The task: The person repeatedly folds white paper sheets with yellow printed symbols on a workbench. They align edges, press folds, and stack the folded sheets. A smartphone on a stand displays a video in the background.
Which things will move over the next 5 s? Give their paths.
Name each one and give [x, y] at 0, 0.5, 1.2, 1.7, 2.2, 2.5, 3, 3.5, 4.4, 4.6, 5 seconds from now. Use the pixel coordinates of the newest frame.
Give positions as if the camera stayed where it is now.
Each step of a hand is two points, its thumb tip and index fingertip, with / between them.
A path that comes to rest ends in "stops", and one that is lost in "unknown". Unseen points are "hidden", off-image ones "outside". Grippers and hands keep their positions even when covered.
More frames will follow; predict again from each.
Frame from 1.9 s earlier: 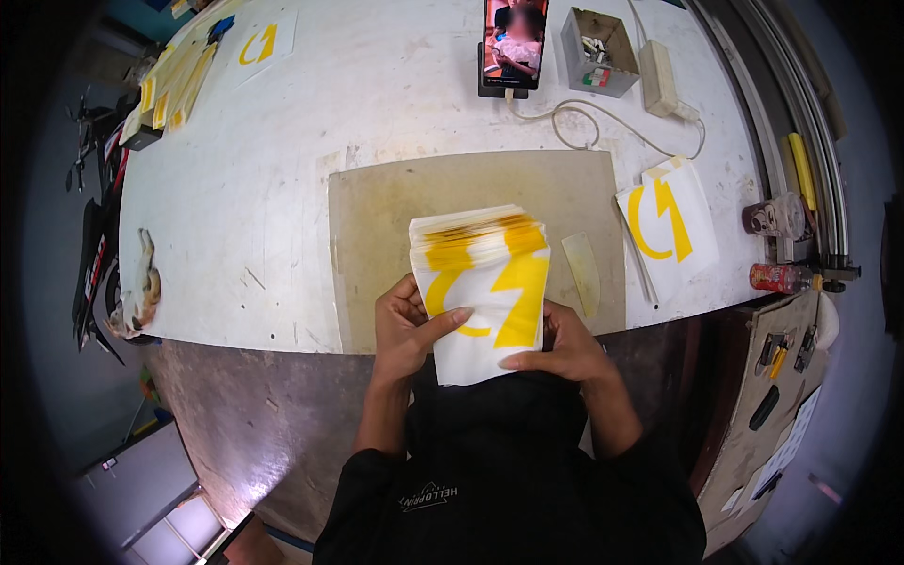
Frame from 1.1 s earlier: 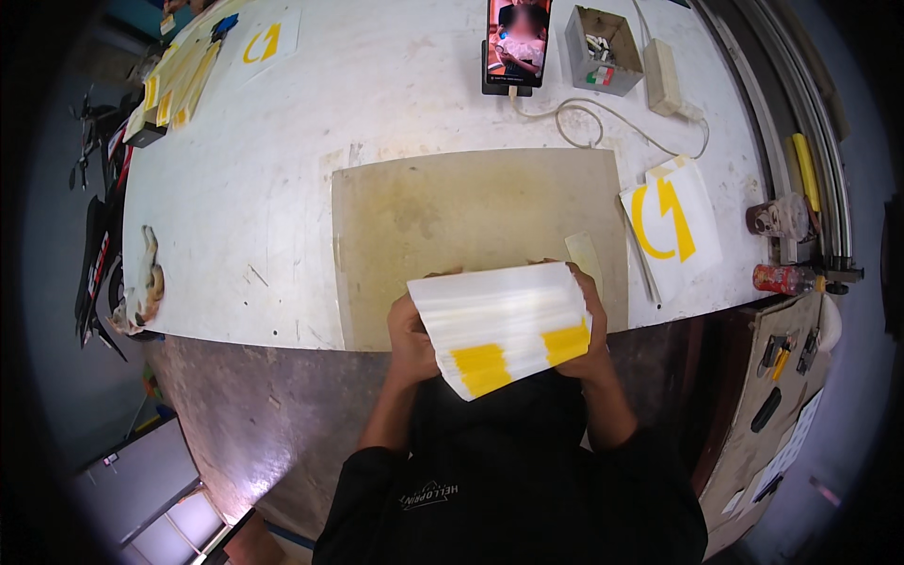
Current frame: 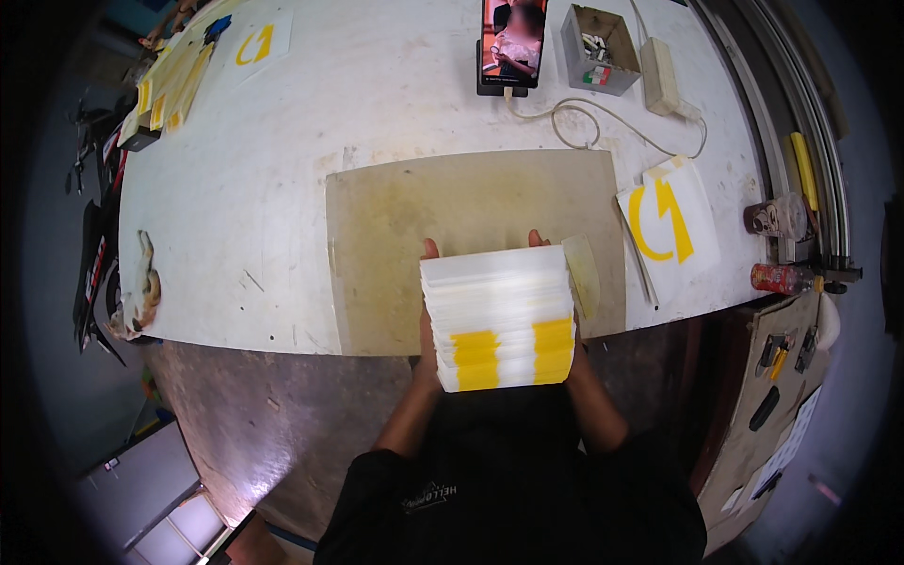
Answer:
stack of folded white sheets with yellow symbols: [499, 318] [503, 321] [502, 324] [501, 326] [500, 330] [480, 303] [405, 320] [368, 322] [324, 318] [304, 301] [286, 293]
left hand: [430, 262]/[455, 240] [429, 269]/[458, 245] [433, 268]/[479, 248] [424, 278]/[451, 251] [467, 323]/[451, 271] [451, 329]/[438, 281] [401, 352]/[399, 333] [371, 353]/[372, 339] [367, 361]/[370, 346] [366, 369]/[368, 355] [370, 376]/[371, 362]
right hand: [520, 319]/[538, 244] [529, 292]/[527, 246] [533, 317]/[540, 257] [535, 315]/[531, 279] [539, 302]/[533, 277] [529, 311]/[525, 286] [447, 306]/[439, 296] [432, 292]/[430, 303] [361, 294]/[368, 278] [325, 263]/[324, 244] [293, 248]/[294, 234]

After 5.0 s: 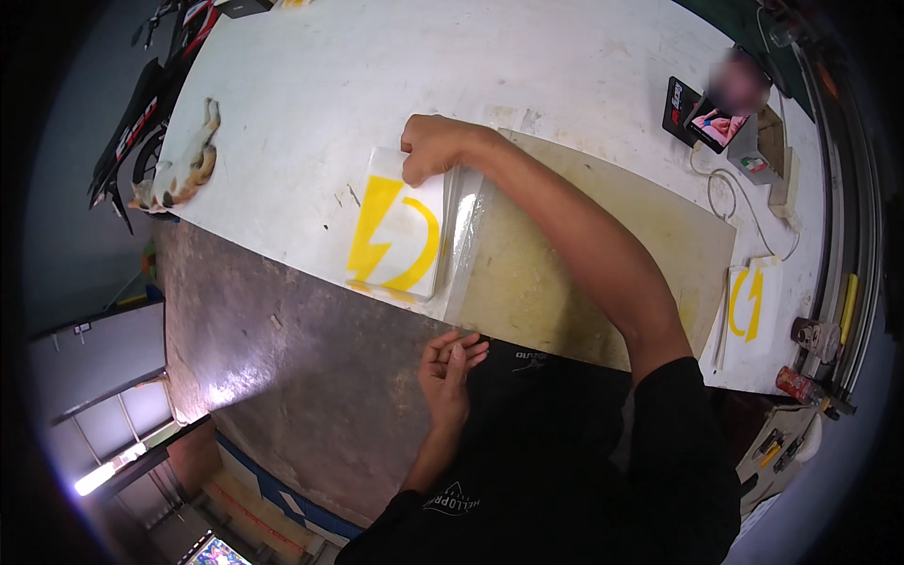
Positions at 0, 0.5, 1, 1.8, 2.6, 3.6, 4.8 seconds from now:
long creased white sheet with yellow symbol: [751, 304] [751, 304] [751, 304] [751, 304] [751, 304] [749, 301] [635, 308]
left hand: [457, 346]/[456, 331] [508, 343]/[501, 327] [558, 297]/[554, 281] [559, 294]/[551, 282] [567, 303]/[563, 293] [571, 302]/[567, 287] [580, 298]/[593, 283]
right hand: [420, 181]/[419, 166] [663, 153]/[690, 139] [667, 147]/[710, 134] [663, 145]/[703, 128] [629, 336]/[661, 318] [735, 332]/[740, 322] [664, 328]/[665, 319]

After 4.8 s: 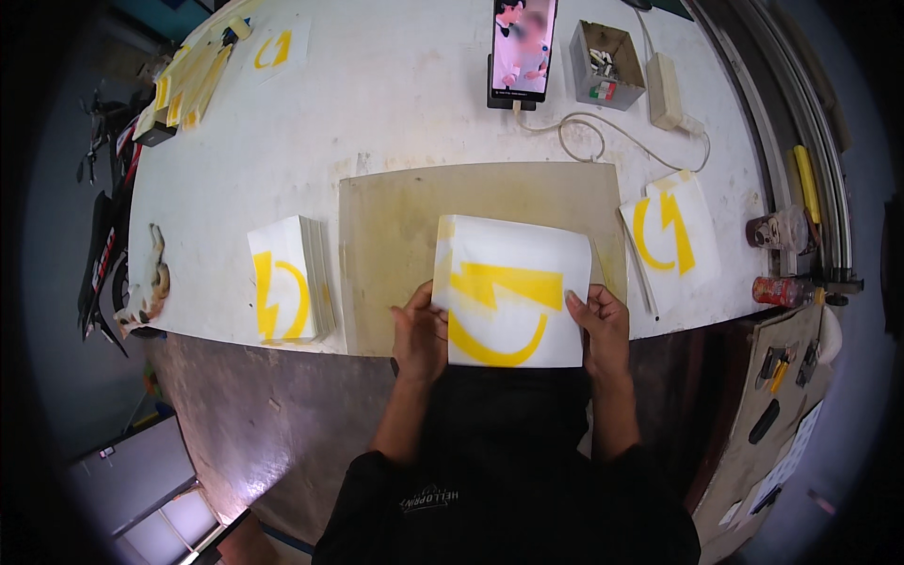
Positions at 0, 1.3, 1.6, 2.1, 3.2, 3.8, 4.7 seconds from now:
long creased white sheet with yellow symbol: [511, 294] [525, 297] [488, 291] [479, 272] [476, 268] [472, 269] [479, 273]
left hand: [442, 303]/[457, 285] [494, 330]/[480, 327] [481, 350]/[487, 341] [477, 345]/[474, 304] [476, 319]/[471, 288] [476, 320]/[468, 286] [474, 293]/[438, 239]
right hand: [566, 301]/[568, 291] [614, 303]/[600, 275] [572, 302]/[560, 276] [512, 333]/[520, 316] [515, 326]/[515, 329] [498, 302]/[504, 290] [469, 238]/[474, 235]

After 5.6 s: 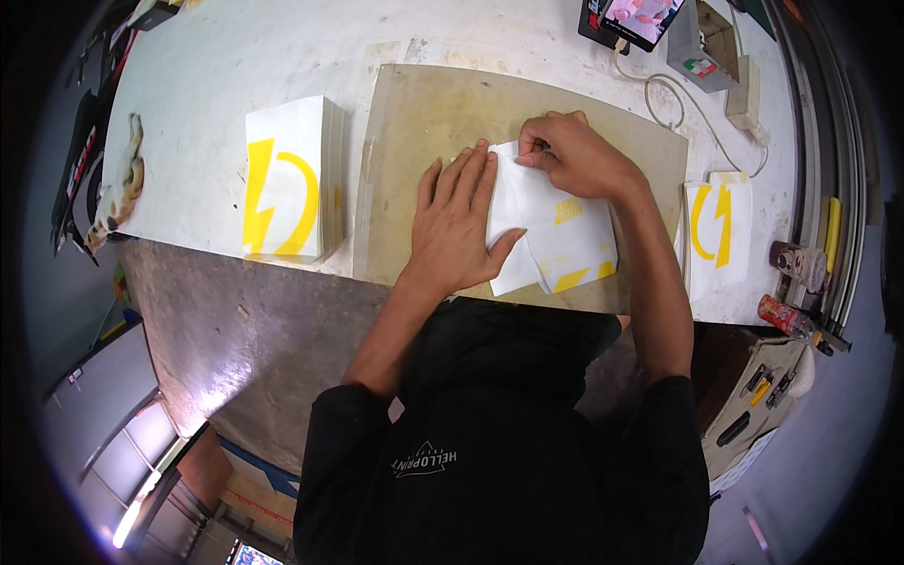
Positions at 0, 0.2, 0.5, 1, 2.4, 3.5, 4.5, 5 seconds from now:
long creased white sheet with yellow symbol: [535, 210] [536, 209] [536, 210] [537, 210] [553, 204] stops
left hand: [518, 228]/[494, 159] [518, 229]/[497, 169] [518, 228]/[499, 171] [520, 228]/[505, 170] [509, 203]/[494, 192] [507, 182]/[491, 169] [524, 197]/[506, 188] [527, 213]/[518, 202]
right hand: [524, 160]/[532, 157] [523, 156]/[534, 153] [524, 156]/[532, 153] [531, 143]/[534, 136] [499, 278]/[507, 257] [461, 259]/[505, 215] [478, 279]/[504, 248] [494, 289]/[519, 264]

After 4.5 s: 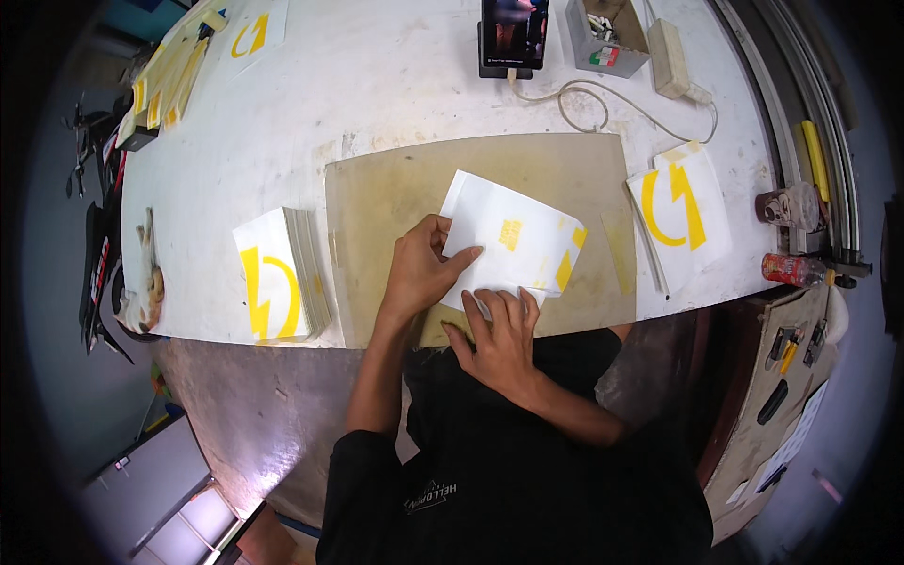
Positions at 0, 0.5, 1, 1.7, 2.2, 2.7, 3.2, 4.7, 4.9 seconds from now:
long creased white sheet with yellow symbol: [508, 243] [505, 246] [508, 250] [507, 253] [507, 250] [503, 247] [503, 244] [499, 280] [516, 264]
left hand: [475, 245]/[457, 242] [477, 259]/[469, 251] [484, 270]/[478, 265] [486, 264]/[477, 263] [483, 264]/[474, 263] [483, 263]/[470, 265] [483, 259]/[470, 268] [480, 240]/[475, 199] [480, 239]/[466, 195]
right hand: [452, 327]/[467, 295] [471, 333]/[486, 306] [478, 327]/[491, 303] [481, 324]/[492, 299] [481, 324]/[493, 299] [481, 324]/[491, 298] [480, 324]/[490, 298] [594, 404]/[580, 405] [610, 402]/[600, 401]

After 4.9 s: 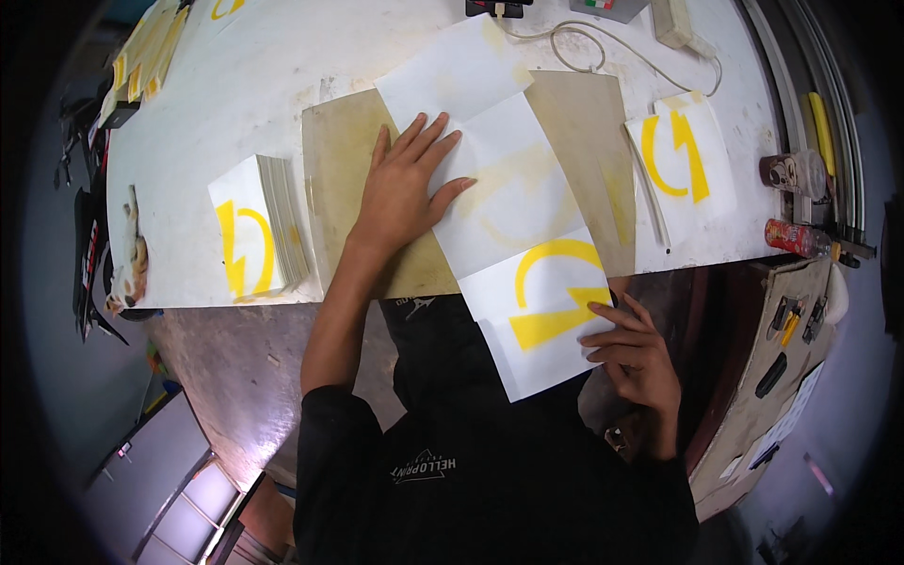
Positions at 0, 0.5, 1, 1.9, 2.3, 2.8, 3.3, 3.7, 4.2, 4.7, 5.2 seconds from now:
long creased white sheet with yellow symbol: [506, 208] [495, 216] [482, 186] [561, 187] [544, 191] [546, 194] [551, 199] [520, 158] [410, 131] [385, 157] [453, 151]
left hand: [467, 181]/[452, 136] [434, 195]/[399, 171] [423, 191]/[375, 178] [413, 195]/[367, 168] [416, 195]/[370, 169] [419, 195]/[372, 170] [463, 223]/[441, 185] [462, 168]/[465, 153] [293, 167]/[280, 149] [275, 192]/[257, 176] [355, 186]/[338, 163]
right hand: [606, 362]/[596, 360] [663, 286]/[672, 259] [519, 267]/[552, 232] [746, 245]/[740, 238] [753, 249]/[741, 241] [767, 253]/[753, 233] [744, 312]/[708, 248] [523, 304]/[540, 261] [562, 253]/[591, 213] [511, 199]/[528, 183] [517, 180]/[529, 178]

